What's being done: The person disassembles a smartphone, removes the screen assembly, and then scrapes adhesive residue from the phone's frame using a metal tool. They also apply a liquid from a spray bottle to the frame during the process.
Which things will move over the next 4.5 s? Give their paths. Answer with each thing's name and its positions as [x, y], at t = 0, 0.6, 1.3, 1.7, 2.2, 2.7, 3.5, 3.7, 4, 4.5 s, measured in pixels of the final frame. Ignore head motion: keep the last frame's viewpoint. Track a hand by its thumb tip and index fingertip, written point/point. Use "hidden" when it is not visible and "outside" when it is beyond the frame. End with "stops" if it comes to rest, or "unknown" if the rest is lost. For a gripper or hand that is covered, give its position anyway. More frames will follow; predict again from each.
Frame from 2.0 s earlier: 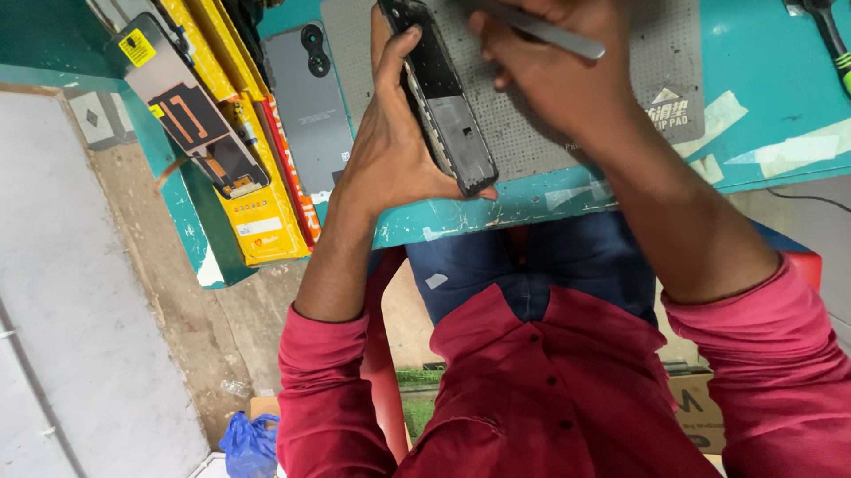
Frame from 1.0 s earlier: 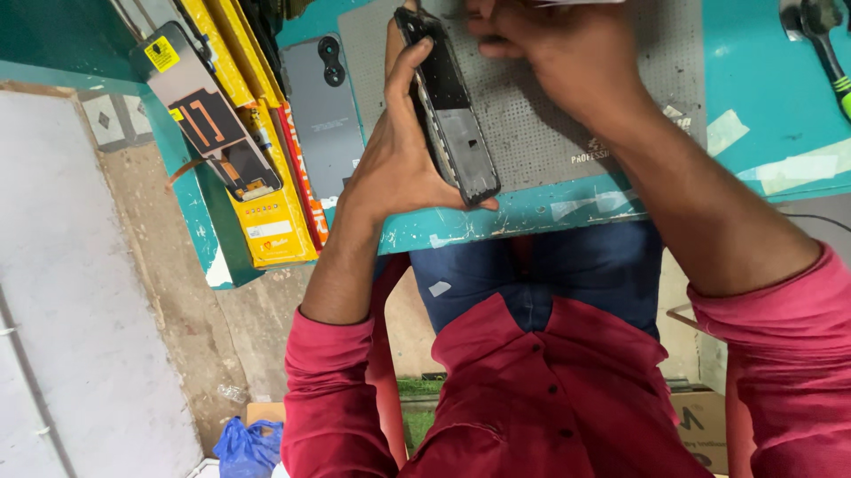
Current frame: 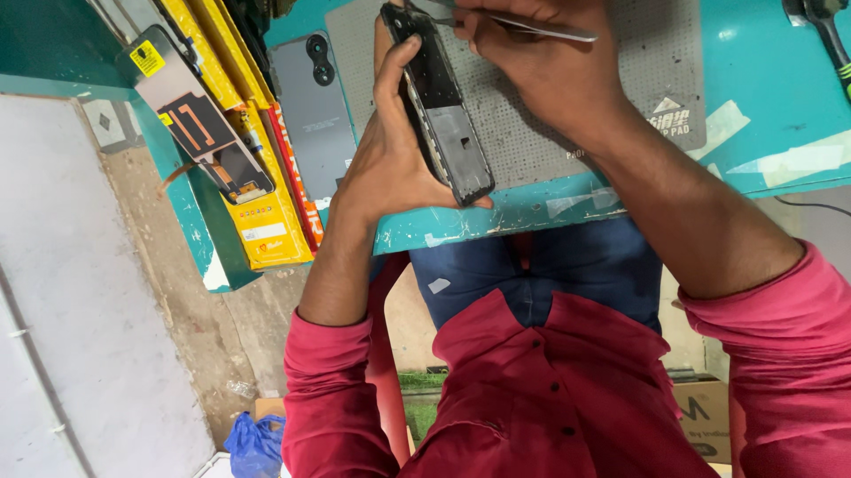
metal tweezers: [512, 23] [511, 21] [516, 23] [513, 24] [514, 26] [516, 27] [526, 36] [539, 57] [564, 138] [575, 168]
right hand: [465, 16]/[455, 13] [465, 19]/[458, 13] [473, 18]/[457, 2] [463, 19]/[452, 3] [463, 20]/[455, 15] [463, 18]/[457, 27] [472, 32]/[467, 28] [486, 51]/[473, 38] [524, 136]/[511, 119] [528, 164]/[521, 147]

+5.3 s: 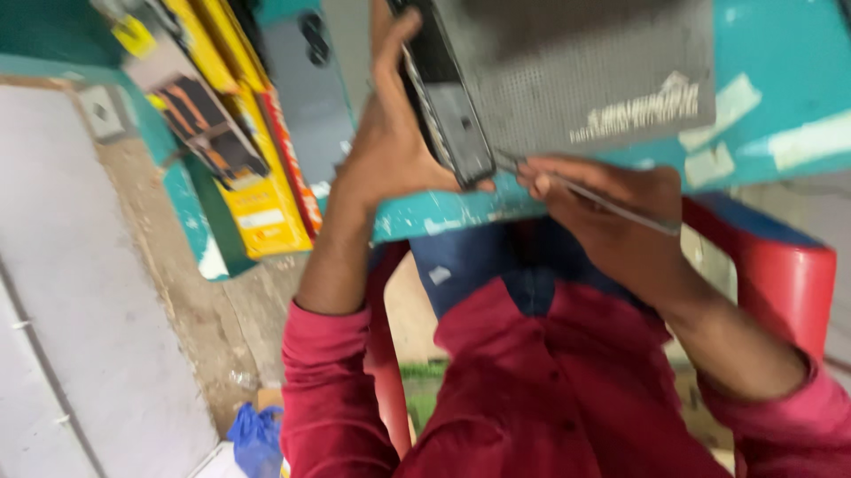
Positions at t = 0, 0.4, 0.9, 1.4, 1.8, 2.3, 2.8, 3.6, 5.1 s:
metal tweezers: [585, 194] [572, 226] [561, 219] [556, 199] [550, 170] [570, 208] [586, 189] [567, 204] [570, 210]
left hand: [484, 187]/[396, 22] [491, 189]/[408, 11] [490, 180]/outside [488, 178]/outside [492, 174]/[397, 3] [488, 174]/[393, 17] [478, 186]/[396, 35] [482, 177]/[393, 22] [481, 180]/[389, 30]
right hand: [541, 187]/[535, 165] [526, 208]/[525, 174] [522, 197]/[522, 162] [523, 182]/[517, 148] [514, 157]/[509, 124] [529, 190]/[519, 163] [544, 174]/[530, 160] [525, 183]/[522, 157] [553, 203]/[552, 165]

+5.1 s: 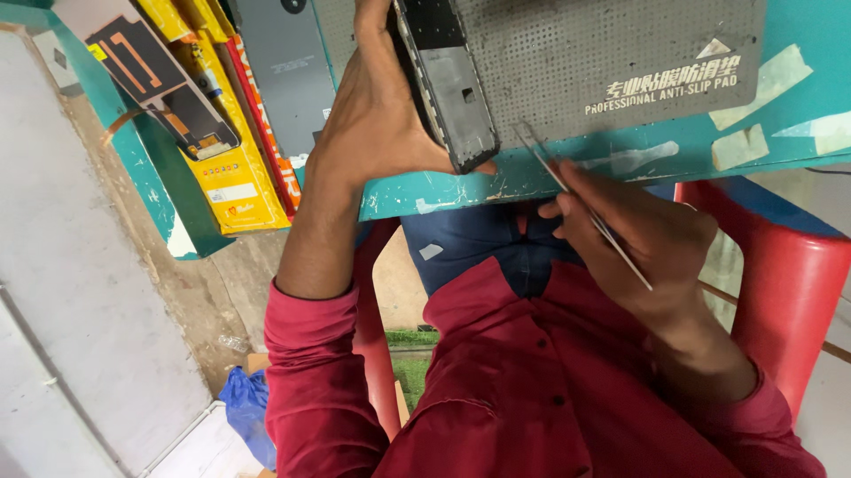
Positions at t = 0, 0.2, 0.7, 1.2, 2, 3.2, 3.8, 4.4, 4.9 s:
metal tweezers: [584, 208] [573, 218] [560, 216] [555, 177] [542, 201] [570, 224] [563, 188] [529, 129] [539, 128]
right hand: [565, 199]/[567, 157] [554, 207]/[557, 174] [542, 206]/[542, 179] [532, 174]/[529, 145] [517, 190]/[513, 153] [540, 215]/[534, 178] [533, 169]/[525, 141] [504, 118]/[495, 74] [512, 122]/[503, 78]

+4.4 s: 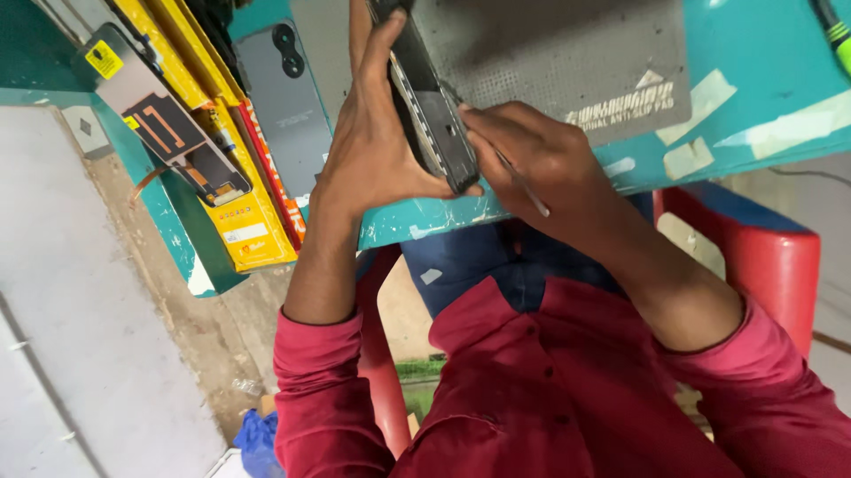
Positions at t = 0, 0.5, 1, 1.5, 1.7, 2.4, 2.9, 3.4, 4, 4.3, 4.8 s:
metal tweezers: [496, 153] [504, 151] [507, 152] [504, 146] [503, 141] [499, 138] [468, 69] [520, 161] [541, 221] [528, 201] [534, 220]
left hand: [477, 188]/[386, 26] [478, 190]/[388, 28] [479, 195]/[382, 37] [482, 195]/[385, 33] [482, 194]/[384, 36] [478, 197]/[381, 40] [475, 194]/[381, 36] [477, 196]/[388, 40] [471, 194]/[379, 45] [468, 195]/[375, 46] [465, 197]/[366, 49]
right hand: [474, 145]/[463, 111] [481, 148]/[470, 113] [480, 148]/[470, 113] [480, 145]/[468, 106] [479, 142]/[469, 102] [472, 129]/[462, 99] [444, 59]/[440, 39] [489, 141]/[478, 124] [510, 193]/[500, 170] [501, 182]/[493, 159] [507, 204]/[504, 179]

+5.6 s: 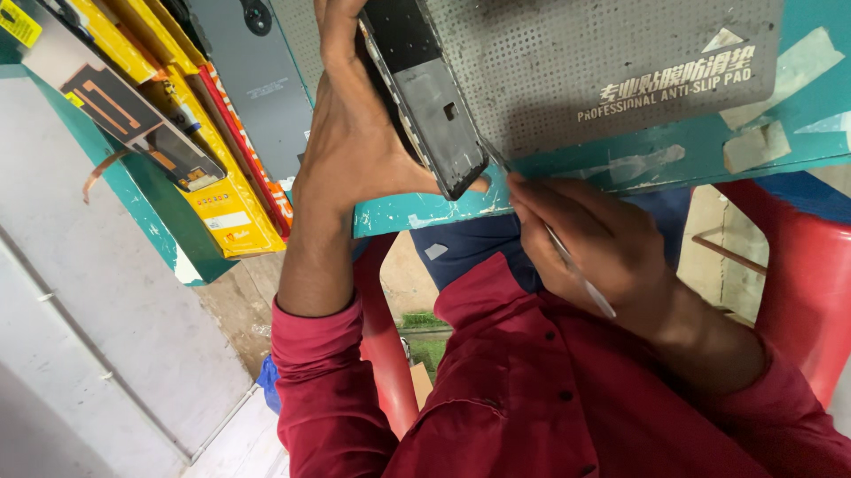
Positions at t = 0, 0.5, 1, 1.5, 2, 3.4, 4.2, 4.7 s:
metal tweezers: [548, 232] [554, 226] [550, 230] [545, 231] [546, 231] [559, 256] [521, 141] [527, 164]
left hand: [473, 179]/outside [475, 178]/outside [482, 175]/[343, 4] [482, 170]/[340, 4] [476, 172]/outside [477, 176]/[343, 2] [481, 167]/outside [487, 166]/[338, 3]
right hand: [521, 206]/[521, 179] [527, 207]/[531, 175] [528, 205]/[524, 182] [523, 209]/[520, 182] [523, 205]/[519, 178] [524, 221]/[519, 187] [491, 121]/[487, 89] [494, 142]/[491, 99]

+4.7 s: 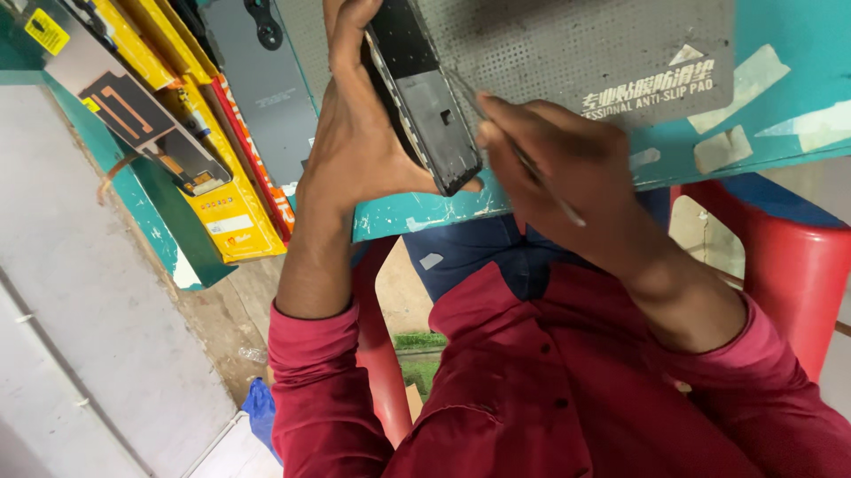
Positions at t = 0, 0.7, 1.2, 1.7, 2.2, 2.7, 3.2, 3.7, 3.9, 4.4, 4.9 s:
black and silver phone frame: [416, 74] [382, 96] [393, 107] [437, 106] [408, 130] [412, 156] [425, 167] [418, 177] [399, 177] [390, 195] [478, 205]
metal tweezers: [516, 149] [579, 43] stops
green and black toothbrush: hidden outside [634, 260] [518, 200] [519, 263] [508, 178] [516, 131] [527, 161] [525, 157] [773, 55] [713, 47]
left hand: [480, 165]/[357, 9] [471, 213]/[310, 25] [482, 225]/[304, 42] [486, 218]/[411, 38] [469, 248]/[351, 83] [471, 275]/[348, 98] [474, 277]/[374, 128] [457, 279]/[351, 135] [466, 270]/[320, 123] [454, 299]/[298, 163] [511, 319]/[431, 195]
right hand: [487, 136]/[485, 96] outside [602, 214]/[617, 186] [505, 165]/[504, 139] [502, 224]/[498, 201] [473, 119]/[463, 93] [473, 99]/[476, 72] [477, 129]/[470, 103] [478, 142]/[479, 122] [721, 39]/outside [543, 199]/[561, 144]

